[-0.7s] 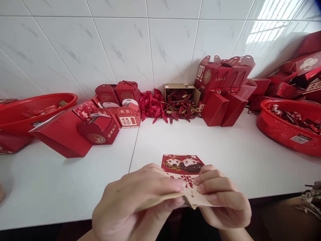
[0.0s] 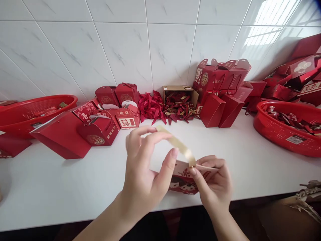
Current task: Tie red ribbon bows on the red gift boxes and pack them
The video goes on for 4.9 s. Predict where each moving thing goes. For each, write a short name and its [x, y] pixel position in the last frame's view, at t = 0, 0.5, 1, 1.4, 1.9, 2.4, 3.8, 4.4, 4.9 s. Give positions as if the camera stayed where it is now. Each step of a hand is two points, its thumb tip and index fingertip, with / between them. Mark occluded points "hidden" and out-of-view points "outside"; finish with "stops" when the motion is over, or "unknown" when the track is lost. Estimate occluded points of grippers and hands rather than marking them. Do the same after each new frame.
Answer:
red and white cartoon couple gift box: [187, 177] [192, 173] [192, 175] [188, 173] [186, 173] [184, 169] [184, 179] [184, 179] [184, 190]
gold ribbon strap: [180, 146] [194, 144] [200, 152] [210, 156] [209, 160] [221, 172] [198, 218] [200, 213] [190, 149]
left hand: [174, 152]/[174, 137] [189, 167]/[198, 166] [185, 178]/[196, 175] [188, 178]/[195, 177] [195, 181]/[192, 182] [191, 185]/[192, 184] [182, 194]/[190, 197] [180, 187]/[187, 192] [177, 183]/[177, 186]
right hand: [193, 169]/[204, 171] [200, 167]/[205, 171] [199, 175]/[207, 178] [202, 180]/[210, 185] [200, 183]/[208, 187] [199, 183]/[207, 191] [197, 204]/[193, 192] [192, 197]/[193, 190] [184, 176]/[189, 178]

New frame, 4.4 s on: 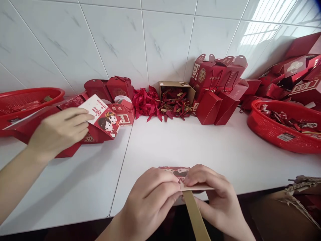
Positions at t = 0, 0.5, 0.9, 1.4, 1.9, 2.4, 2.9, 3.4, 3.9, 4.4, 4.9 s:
red and white cartoon couple gift box: [180, 179] [179, 190] [178, 189] [179, 179] [179, 181] [177, 185] [176, 186] [176, 183] [178, 182] [176, 184] [176, 189]
gold ribbon strap: [196, 216] [186, 148] [170, 183] [165, 203] [165, 203] [165, 206] [165, 211] [165, 222] [175, 221] [171, 228] [181, 234]
left hand: [175, 188]/[182, 193] [171, 184]/[172, 188] [163, 165]/[182, 158] [172, 188]/[182, 183] [175, 190]/[184, 185] [173, 192]/[183, 190] [171, 198]/[182, 195] [167, 208]/[182, 201] [171, 220]/[181, 213] [171, 232]/[178, 216] outside/[185, 230]
right hand: [187, 197]/[188, 191] [180, 176]/[184, 177] [177, 192]/[180, 192] [180, 196]/[179, 196] [179, 202]/[184, 202] [178, 209]/[182, 206] [180, 210]/[185, 205] [185, 210]/[188, 212] [187, 207]/[186, 212] [187, 217]/[188, 222] [192, 216]/[191, 230]

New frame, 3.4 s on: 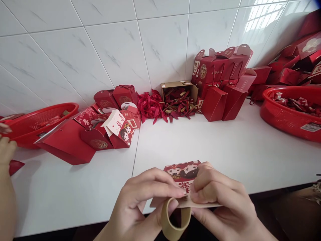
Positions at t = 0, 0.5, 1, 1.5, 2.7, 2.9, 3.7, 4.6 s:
red and white cartoon couple gift box: [183, 182] [185, 181] [183, 183] [184, 188] [181, 191] [181, 191] [182, 186] [190, 191]
gold ribbon strap: [175, 220] [184, 219] [181, 225] [191, 231] [177, 234] [178, 234] [189, 221] [191, 177]
left hand: [176, 206]/[189, 199] [181, 218]/[189, 210] [183, 230]/[186, 214] outside/[194, 227] [176, 217]/[181, 231] [177, 215]/[184, 230] [178, 200]/[191, 203] [189, 180]/[181, 173]
right hand: [193, 208]/[197, 210] [195, 205]/[195, 210] [197, 214]/[197, 220] [201, 214]/[202, 228] [197, 221]/[197, 232] [197, 222]/[197, 233] [192, 205]/[185, 193] [193, 184]/[199, 189]

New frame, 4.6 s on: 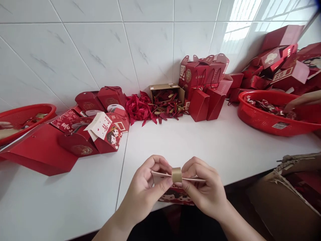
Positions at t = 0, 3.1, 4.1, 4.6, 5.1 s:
left hand: [174, 178]/[168, 172] outside unknown

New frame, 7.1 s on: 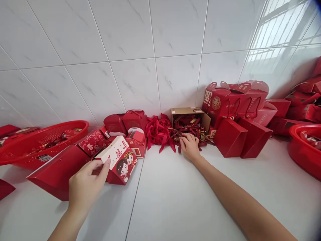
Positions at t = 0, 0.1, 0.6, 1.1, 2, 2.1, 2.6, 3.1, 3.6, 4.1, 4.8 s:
red and white cartoon couple gift box: [118, 160] [119, 163] [173, 193] [195, 197] [205, 227] [205, 227] [200, 224] [193, 211] [192, 212] [201, 218] [219, 235]
gold ribbon strap: hidden hidden hidden [183, 137] [241, 208] [245, 215] outside outside [206, 230] [197, 214] [191, 227]
left hand: [108, 163]/[104, 169] [105, 164]/[102, 169] [157, 180]/[159, 186] [175, 186]/[181, 190] [227, 214]/[249, 208] [237, 224]/[255, 221] [216, 218]/[195, 195] [189, 188]/[189, 188] [187, 195]/[188, 194] unknown
right hand: [182, 140]/[179, 139] [178, 138]/[176, 140] [178, 141]/[174, 136] [175, 145]/[175, 144] [243, 209]/[258, 213] [252, 223]/[268, 227] outside [203, 206]/[198, 202] [196, 196]/[195, 193] [201, 201]/[212, 200] [224, 224]/[237, 230]

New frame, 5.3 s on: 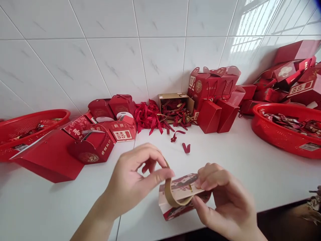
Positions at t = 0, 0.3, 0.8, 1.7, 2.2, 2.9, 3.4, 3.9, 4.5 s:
red and white cartoon couple gift box: [183, 196] [184, 192] [182, 182] [183, 181] [179, 181] [177, 187] [171, 194] [175, 200] [247, 215]
gold ribbon strap: [170, 194] [164, 194] [174, 203] [171, 199] [185, 227] [174, 228] [173, 226] [175, 190] [232, 172]
left hand: [167, 169]/[163, 172] [156, 177]/[156, 174] [177, 191]/[178, 189] [176, 187]/[175, 185] [176, 216]/[194, 216] [167, 215]/[180, 194] [172, 207]/[178, 209] [170, 193]/[174, 175] [244, 181]/[236, 173]
right hand: [194, 196]/[206, 193] [195, 196]/[206, 195] [190, 192]/[192, 194] [187, 200]/[187, 203] [191, 200]/[189, 207] [189, 209]/[182, 220] [182, 204]/[175, 202] [177, 191]/[172, 192] [232, 195]/[231, 186]

